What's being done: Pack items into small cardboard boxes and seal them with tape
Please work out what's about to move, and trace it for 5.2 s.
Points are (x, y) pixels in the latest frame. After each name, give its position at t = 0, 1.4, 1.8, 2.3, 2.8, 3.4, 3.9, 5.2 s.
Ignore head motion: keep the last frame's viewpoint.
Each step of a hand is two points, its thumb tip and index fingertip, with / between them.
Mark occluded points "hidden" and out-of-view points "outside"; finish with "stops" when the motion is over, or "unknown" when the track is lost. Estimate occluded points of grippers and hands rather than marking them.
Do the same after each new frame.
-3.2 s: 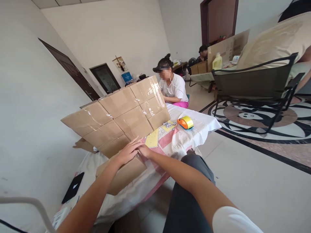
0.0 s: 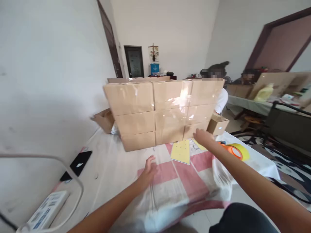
small cardboard box: (104, 120) (100, 120) (103, 134) (112, 195) (139, 207) (139, 207) (139, 207) (138, 195)
white Super Meal snack packet: (115, 129) (112, 126) (94, 136) (168, 144) (173, 151) (140, 191) (141, 180) (132, 179)
left hand: (156, 167)/(155, 159) (96, 126)/(98, 126) unknown
right hand: (187, 135)/(189, 136) (113, 132)/(114, 127) (100, 145)/(98, 138) (183, 142)/(183, 140) (190, 152)/(191, 141) (182, 170)/(174, 149) (168, 194)/(162, 188) (164, 182)/(162, 154)

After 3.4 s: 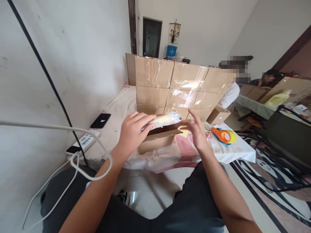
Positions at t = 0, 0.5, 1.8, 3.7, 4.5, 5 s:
small cardboard box: (158, 138) (158, 138) (154, 134) (159, 136) stops
white Super Meal snack packet: (163, 120) (157, 127) (150, 127) hidden hidden hidden
orange tape dispenser with yellow roll: (224, 136) (224, 136) (224, 136) (224, 136) (213, 129) (216, 129)
left hand: (153, 123)/(156, 118) (150, 126)/(153, 126) (138, 127)/(135, 120) (160, 137)/(157, 128) (186, 177)/(183, 179) (181, 190)/(176, 191)
right hand: (186, 122)/(183, 112) (172, 140)/(168, 137) (170, 135)/(171, 119) (226, 132)/(226, 133) (228, 126)/(227, 133) (235, 127)/(229, 130)

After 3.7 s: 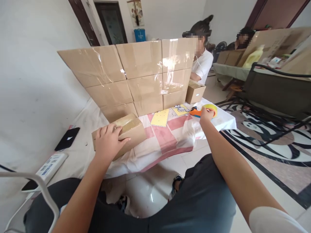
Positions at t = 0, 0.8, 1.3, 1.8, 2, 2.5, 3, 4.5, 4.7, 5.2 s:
orange tape dispenser with yellow roll: (206, 111) (194, 108) (198, 108) (188, 116) (183, 120) (188, 116) (183, 122) (176, 128) (182, 124) (178, 129)
strip of clear tape: hidden hidden hidden hidden hidden (182, 140) (178, 146) (172, 145) (175, 150) (170, 153)
left hand: (128, 137)/(123, 129) (164, 170)/(164, 171) (169, 180)/(166, 181) (173, 130)/(172, 128) (175, 130)/(175, 130) (180, 141)/(179, 145) (179, 144)/(177, 147) (175, 145)/(173, 149) (177, 148)/(173, 152) (173, 147)/(169, 153)
right hand: (204, 108)/(204, 109) (197, 102)/(198, 110) (202, 102)/(199, 107) unknown

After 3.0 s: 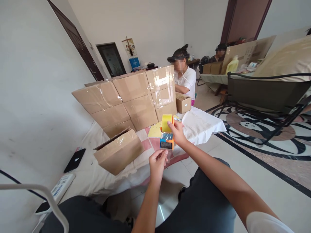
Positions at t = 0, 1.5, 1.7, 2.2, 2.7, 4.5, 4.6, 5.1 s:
orange tape dispenser with yellow roll: (167, 131) (167, 137) (169, 133) (167, 137) (166, 138) (188, 125) (188, 124) (190, 122)
strip of clear tape: (166, 151) (163, 152) (164, 155) (160, 158) (159, 160) (153, 153) (153, 153) (151, 148)
left hand: (167, 150)/(167, 153) (163, 151)/(163, 155) (165, 153)/(164, 158) (161, 152)/(160, 159) (159, 152)/(160, 159) (156, 152)/(156, 151) (156, 152)/(156, 151) (153, 152)/(154, 151)
right hand: (168, 120)/(168, 127) (169, 123)/(168, 131) (169, 124)/(169, 130) (167, 127)/(165, 130) (167, 126)/(165, 132) (190, 116)/(193, 120) (191, 115)/(193, 118) (152, 148)/(152, 150)

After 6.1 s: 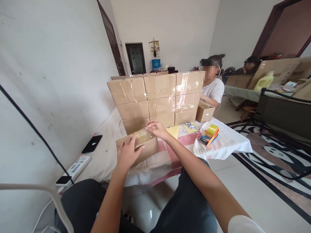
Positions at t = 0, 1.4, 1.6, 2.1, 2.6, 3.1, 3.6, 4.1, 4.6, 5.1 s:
small white sticker label: hidden hidden hidden hidden hidden (194, 122) (186, 120) (186, 129) (188, 129) (192, 128)
left hand: (142, 146)/(135, 135) (157, 142)/(158, 136) (157, 143)/(158, 137) (157, 142)/(158, 135) (157, 142)/(160, 134) (157, 142)/(159, 131) (165, 145)/(169, 142) (185, 127)/(183, 133) (185, 127)/(182, 134) (193, 129)/(194, 129)
right hand: (146, 129)/(147, 131) (193, 124)/(191, 123) (193, 127)/(192, 124) (193, 126)/(194, 126) (193, 124)/(194, 124) (195, 124)/(195, 125) (184, 119)/(187, 121) (192, 126)/(192, 129) (191, 128)/(191, 130) (195, 126)/(195, 129)

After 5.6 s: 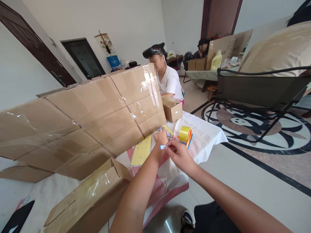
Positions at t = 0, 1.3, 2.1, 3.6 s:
small white sticker label: (163, 147) (141, 156) (119, 187) (117, 186)
right hand: (165, 147)/(166, 150) (144, 155)/(143, 156) (118, 190)/(120, 187) (120, 212)/(118, 184)

